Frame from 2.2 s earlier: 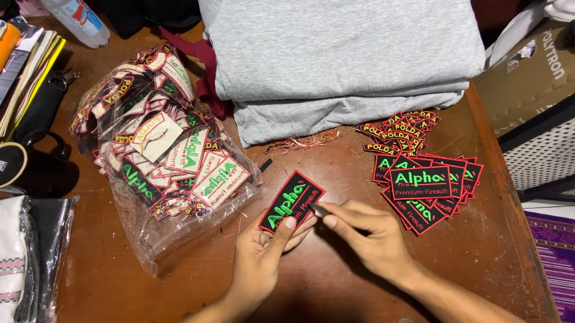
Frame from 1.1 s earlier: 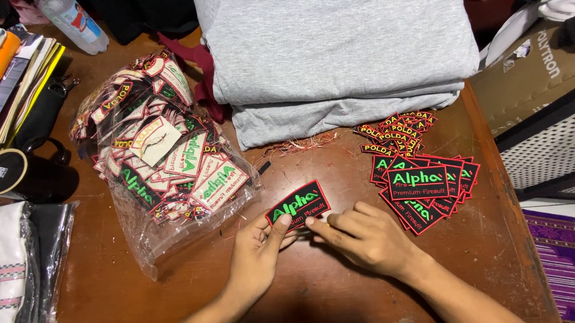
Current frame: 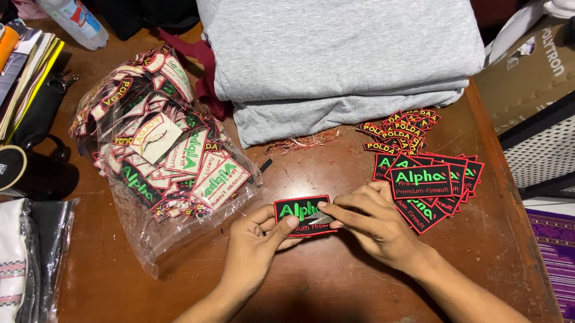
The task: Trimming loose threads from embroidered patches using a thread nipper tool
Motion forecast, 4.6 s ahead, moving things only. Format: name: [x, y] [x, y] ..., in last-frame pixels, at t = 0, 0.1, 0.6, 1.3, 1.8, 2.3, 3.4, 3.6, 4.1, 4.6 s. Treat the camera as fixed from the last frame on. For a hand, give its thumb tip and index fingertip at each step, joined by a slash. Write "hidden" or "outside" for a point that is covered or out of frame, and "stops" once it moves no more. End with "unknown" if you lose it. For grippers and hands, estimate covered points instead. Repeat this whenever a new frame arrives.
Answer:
black Alpha patch with red border: [305, 215] [305, 214] [304, 212] [308, 220] [308, 222] [308, 219] [302, 206] [297, 201] [310, 208] [310, 210]
yellow thread nipper: [327, 217] [328, 214] [329, 216] [325, 226] [325, 226] [324, 225] [353, 188] [345, 195] [352, 212] [353, 213]
left hand: [294, 220]/[300, 210] [308, 234]/[301, 208] [300, 227]/[299, 214] [302, 232]/[305, 226] [302, 232]/[305, 226] [302, 231]/[305, 225] [298, 221]/[296, 209] [295, 219]/[293, 203] [297, 228]/[308, 213] [292, 222]/[302, 215]
right hand: [333, 225]/[322, 206] [335, 222]/[323, 204] [333, 222]/[324, 203] [330, 232]/[317, 213] [332, 231]/[318, 216] [330, 229]/[318, 214] [354, 195]/[344, 175] [354, 200]/[333, 178] [331, 214]/[330, 221] [332, 216]/[334, 224]

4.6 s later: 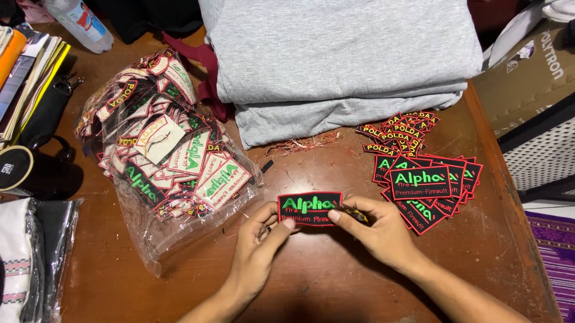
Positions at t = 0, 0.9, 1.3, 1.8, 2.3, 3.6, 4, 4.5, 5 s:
black Alpha patch with red border: [310, 209] [301, 223] [308, 226] [321, 223] [306, 201] stops
yellow thread nipper: [352, 213] [347, 217] [350, 213] [356, 204] [354, 195] [333, 211] [327, 215] [325, 218] [324, 219]
left hand: [292, 221]/[301, 214] [300, 219]/[303, 217] [300, 220]/[304, 227] [311, 232]/[315, 239] [294, 219]/[305, 212] [298, 225]/[311, 214] [298, 226]/[312, 213] [293, 224]/[303, 214] [295, 227]/[306, 214]
right hand: [331, 216]/[333, 224] [330, 223]/[327, 219] [333, 217]/[332, 217] [341, 205]/[342, 209] [345, 210]/[351, 180] [328, 224]/[323, 198] [335, 224]/[323, 204] [328, 231]/[321, 207] [328, 231]/[321, 209]

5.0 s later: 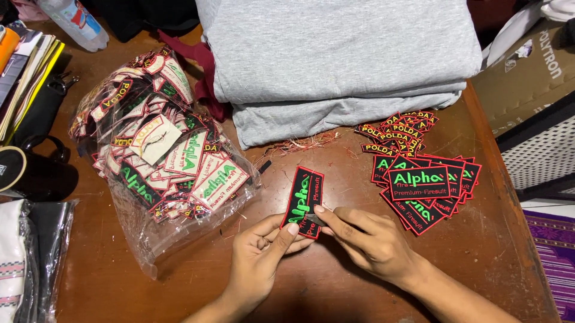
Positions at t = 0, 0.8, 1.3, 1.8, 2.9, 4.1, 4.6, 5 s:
black Alpha patch with red border: [305, 202] [298, 194] [307, 197] [311, 200] [308, 196] [317, 215] stops
yellow thread nipper: [323, 221] [330, 210] [329, 214] [327, 215] [322, 231] stops
left hand: [294, 229]/[305, 216] [289, 221]/[290, 222] [291, 221]/[301, 215] [291, 221]/[301, 217] [286, 219]/[295, 214] [295, 222]/[300, 219] stops
right hand: [327, 233]/[320, 211] [333, 225]/[328, 200] [333, 224]/[318, 210] [330, 225]/[315, 211] [326, 236]/[316, 218] [337, 230]/[319, 220] [332, 233]/[314, 223] [332, 234]/[314, 224]

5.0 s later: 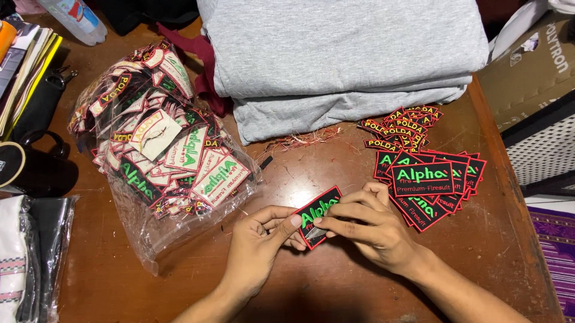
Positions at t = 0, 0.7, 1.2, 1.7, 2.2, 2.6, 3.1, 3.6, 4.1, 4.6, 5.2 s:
black Alpha patch with red border: [321, 216] [307, 192] [295, 189] [284, 194] [280, 200] [282, 219] [275, 209] [290, 217] [299, 227] [279, 217] [282, 222]
yellow thread nipper: [323, 230] [324, 230] [326, 214] [325, 210] [328, 215] [333, 211] [326, 207] [341, 218] [339, 228] [331, 209] [330, 209]
left hand: [299, 220]/[303, 219] [286, 212]/[285, 208] [292, 221]/[278, 225] [298, 222]/[299, 200] [293, 217]/[297, 201] [304, 225]/[300, 214] [298, 218]/[295, 207] [306, 227]/[313, 227] [310, 228]/[318, 225] [295, 216]/[305, 210] [301, 222]/[310, 214]
right hand: [334, 231]/[316, 221] [337, 233]/[325, 221] [339, 220]/[325, 203] [333, 221]/[325, 203] [324, 229]/[317, 208] [330, 221]/[328, 196] [329, 221]/[325, 200] [325, 228]/[330, 206] [322, 236]/[324, 231] [329, 224]/[327, 192] [328, 221]/[329, 192]

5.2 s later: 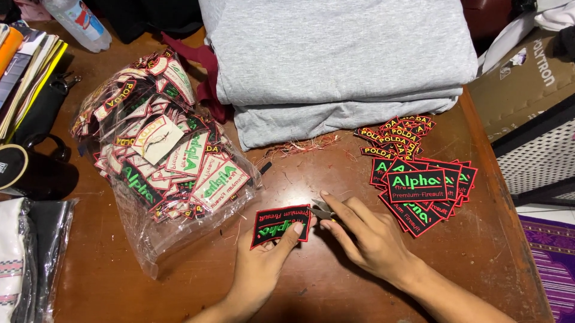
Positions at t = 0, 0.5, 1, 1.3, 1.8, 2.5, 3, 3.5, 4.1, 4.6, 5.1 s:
black Alpha patch with red border: [281, 225] [285, 226] [289, 228] [296, 232] [301, 236] [297, 230] [299, 233] [292, 225] [281, 220] stops
yellow thread nipper: [328, 213] [343, 200] [351, 215] [343, 231] [340, 242] [346, 236] [342, 246] [359, 202] [331, 214] stops
left hand: [300, 225]/[309, 217] [302, 229]/[308, 218] [306, 230]/[316, 224] [311, 234]/[320, 232] [317, 242]/[322, 239] [313, 237]/[318, 235] [315, 239]/[317, 240] [308, 231]/[314, 231] [298, 223]/[304, 222] [302, 227]/[312, 220] [299, 225]/[307, 219]
right hand: [326, 225]/[327, 196] [344, 214]/[345, 182] [334, 224]/[337, 205] [330, 237]/[328, 216] [322, 248]/[333, 230] [335, 239]/[326, 217] [326, 256]/[332, 235] [349, 207]/[347, 191] [331, 222]/[328, 202] [332, 224]/[325, 207] [334, 223]/[330, 205]

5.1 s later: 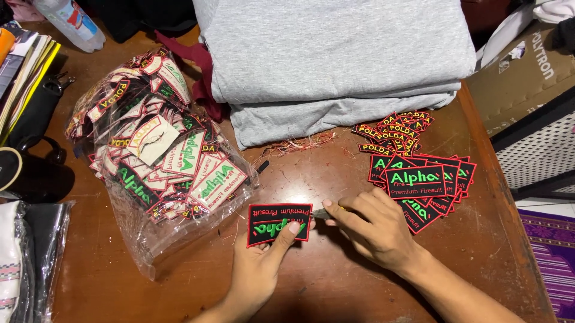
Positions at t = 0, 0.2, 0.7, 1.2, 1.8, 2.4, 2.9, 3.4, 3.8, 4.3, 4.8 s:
black Alpha patch with red border: [279, 223] [281, 225] [294, 228] [294, 221] [289, 216] [292, 224] [282, 213] [291, 224] stops
yellow thread nipper: [330, 214] [330, 214] [334, 210] [333, 211] [326, 210] [326, 219] [334, 203] [324, 215] [322, 216] [322, 218] [341, 203]
left hand: [296, 225]/[305, 219] [297, 227]/[308, 224] [307, 234]/[311, 242] [303, 232]/[304, 241] [298, 227]/[306, 226] [303, 230]/[306, 231] [295, 225]/[296, 216] [305, 232]/[299, 221] [291, 221]/[297, 217] [292, 223]/[296, 219] [288, 219]/[289, 214]
right hand: [332, 221]/[327, 204] [333, 219]/[326, 202] [336, 216]/[328, 201] [335, 216]/[326, 203] [325, 222]/[323, 200] [331, 224]/[323, 216] [333, 216]/[333, 189] [324, 226]/[322, 203] [323, 227]/[319, 206] [323, 228]/[318, 210] [350, 211]/[339, 204]

